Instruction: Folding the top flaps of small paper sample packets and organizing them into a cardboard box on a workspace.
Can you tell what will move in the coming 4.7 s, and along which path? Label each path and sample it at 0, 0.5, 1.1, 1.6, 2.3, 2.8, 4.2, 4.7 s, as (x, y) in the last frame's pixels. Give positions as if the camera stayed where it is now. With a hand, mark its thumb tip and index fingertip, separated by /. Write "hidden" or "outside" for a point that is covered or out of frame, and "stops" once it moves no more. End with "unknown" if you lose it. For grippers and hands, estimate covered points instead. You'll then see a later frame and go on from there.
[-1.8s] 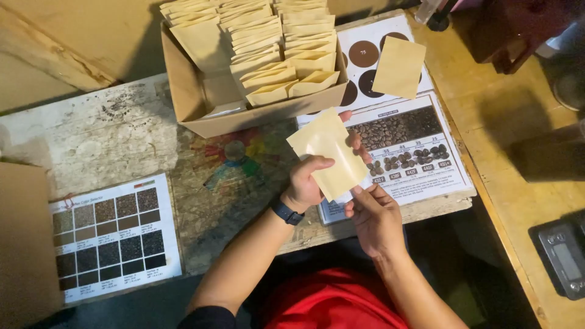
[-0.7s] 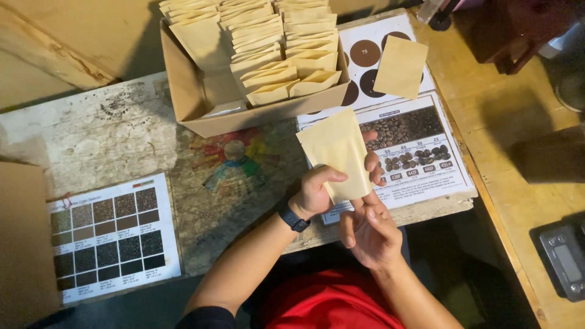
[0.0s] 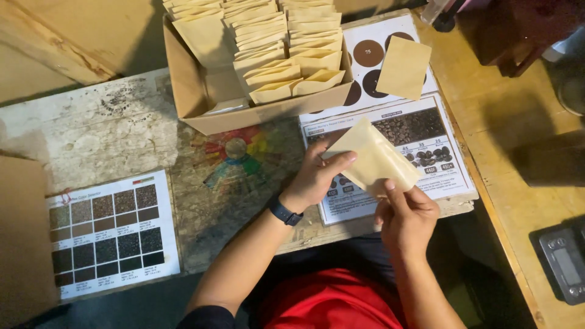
tan paper packet: (372, 158) (376, 161) (377, 167) (379, 179) (390, 159) (396, 157) (355, 186) (168, 69)
left hand: (358, 155)/(361, 132) (363, 164)/(363, 155) (369, 167)/(364, 154) (376, 167)/(376, 156) (373, 175)/(366, 174) (370, 171)/(363, 181) (355, 187)/(358, 175) (178, 69)/(160, 56)
right hand: (389, 185)/(392, 178) (400, 185)/(400, 172) (400, 170)/(400, 173) (397, 161)/(398, 166) (388, 174)/(393, 178) (400, 166)/(396, 182) (347, 203)/(359, 197) (359, 189)/(360, 185)

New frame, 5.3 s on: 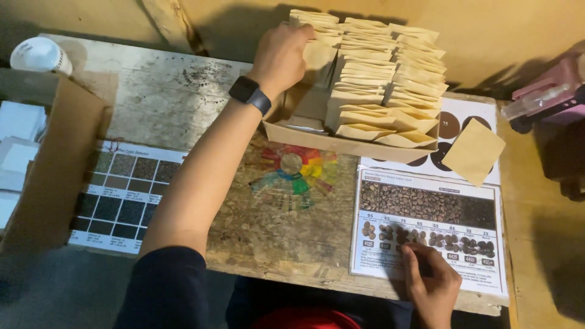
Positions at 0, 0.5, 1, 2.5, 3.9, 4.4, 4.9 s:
white filter sachet: (304, 123) (304, 123) (304, 123) (306, 123) (318, 97) (417, 227) (436, 245)
left hand: (293, 53)/(310, 44) (297, 50)/(317, 34) (314, 84)/(316, 90) (313, 121)/(308, 122) (314, 70)/(322, 72) (434, 211)/(435, 210) (459, 260)/(464, 249)
right hand: (407, 252)/(407, 246) (408, 253)/(409, 247) (407, 253)/(408, 247) (406, 256)/(406, 249) (405, 257)/(407, 248) (425, 258)/(419, 248) (447, 256)/(461, 251)

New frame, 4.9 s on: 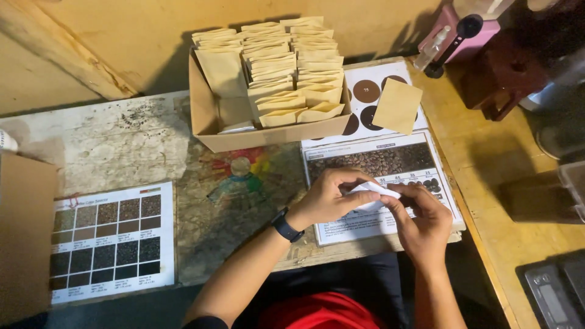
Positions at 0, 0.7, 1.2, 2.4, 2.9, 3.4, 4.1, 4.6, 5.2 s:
white filter sachet: (375, 194) (368, 187) (378, 199) (399, 200) (401, 200) (401, 200) (403, 198) (406, 198) (387, 224)
tan paper packet: (398, 106) (398, 106) (398, 106) (403, 106) (437, 121) (344, 183) (340, 188) (338, 187) (339, 182)
left hand: (379, 195)/(381, 185) (368, 191)/(353, 196) (374, 210)/(371, 186) (395, 118)/(387, 123) (415, 122)/(406, 124) (357, 218)/(354, 211) (353, 221)/(348, 215) (353, 217)/(346, 220) (358, 210)/(351, 214)
right hand: (379, 198)/(388, 190) (390, 191)/(386, 192) (385, 205)/(383, 207) (403, 205)/(413, 222) (404, 205)/(414, 224) (402, 206)/(413, 225) (403, 203)/(411, 220) (409, 204)/(414, 218) (393, 224)/(400, 200)

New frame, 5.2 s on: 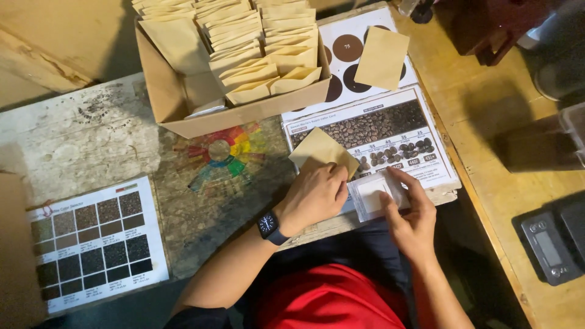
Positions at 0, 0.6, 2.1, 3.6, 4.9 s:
white filter sachet: (378, 195) (374, 192) (377, 185) stops
tan paper packet: (323, 157) (326, 151) (324, 168) (328, 166) (334, 166)
left hand: (345, 184)/(339, 189) (343, 183)/(344, 180) (353, 190)/(357, 178) (356, 187)/(356, 178) (361, 187)/(359, 179)
right hand: (383, 195)/(389, 168) (379, 196)/(376, 175) (367, 195)/(386, 169) (353, 198)/(387, 163) (358, 192)/(396, 162)

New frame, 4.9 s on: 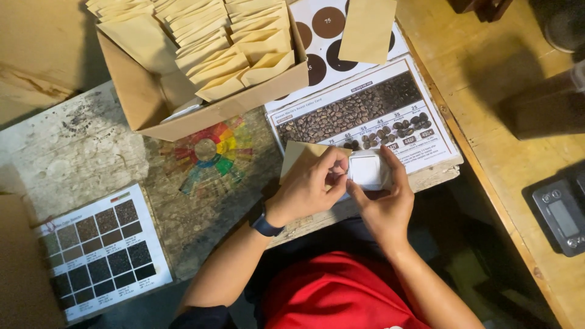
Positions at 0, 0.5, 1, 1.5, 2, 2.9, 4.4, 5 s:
white filter sachet: (367, 171) (365, 173) (368, 174) (372, 172) (379, 169) (322, 204) (377, 154) (382, 155)
tan paper packet: (308, 164) (306, 162) (314, 157) (321, 151) (324, 144) (296, 156) (327, 115) (330, 117)
left hand: (348, 177)/(345, 170) (344, 175)/(341, 168) (345, 172)/(340, 169) (350, 175)/(348, 178) (355, 174)/(348, 177) (302, 152)/(316, 122) (325, 149)/(328, 137) (334, 155)/(331, 153)
right hand: (348, 181)/(386, 146) (354, 180)/(379, 154) (358, 173)/(379, 160) (359, 169)/(381, 160) (360, 165)/(367, 176) (321, 194)/(322, 193) (355, 152)/(371, 149) (350, 154)/(366, 149)

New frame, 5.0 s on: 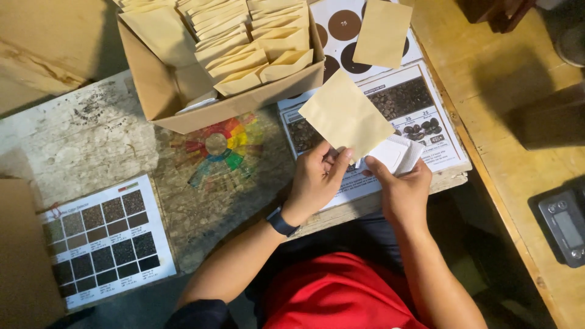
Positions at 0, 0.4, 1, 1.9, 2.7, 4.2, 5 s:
white filter sachet: (395, 155) (385, 159) (380, 159) (392, 164) (376, 173) (376, 167) (381, 174)
tan paper packet: (346, 116) (337, 131) (327, 140) (332, 145) (334, 139) (333, 142) (343, 132)
left hand: (348, 153)/(344, 151) (358, 167)/(341, 160) (347, 169)/(341, 173) (350, 169)/(344, 177) (351, 171)/(345, 177) (356, 170)/(352, 169) (349, 153)/(334, 131)
right hand: (363, 153)/(379, 149) (360, 165)/(374, 158) (356, 162)/(369, 156) (366, 164)/(381, 164) (363, 172)/(369, 183) (370, 153)/(371, 151) (370, 163)/(375, 162)

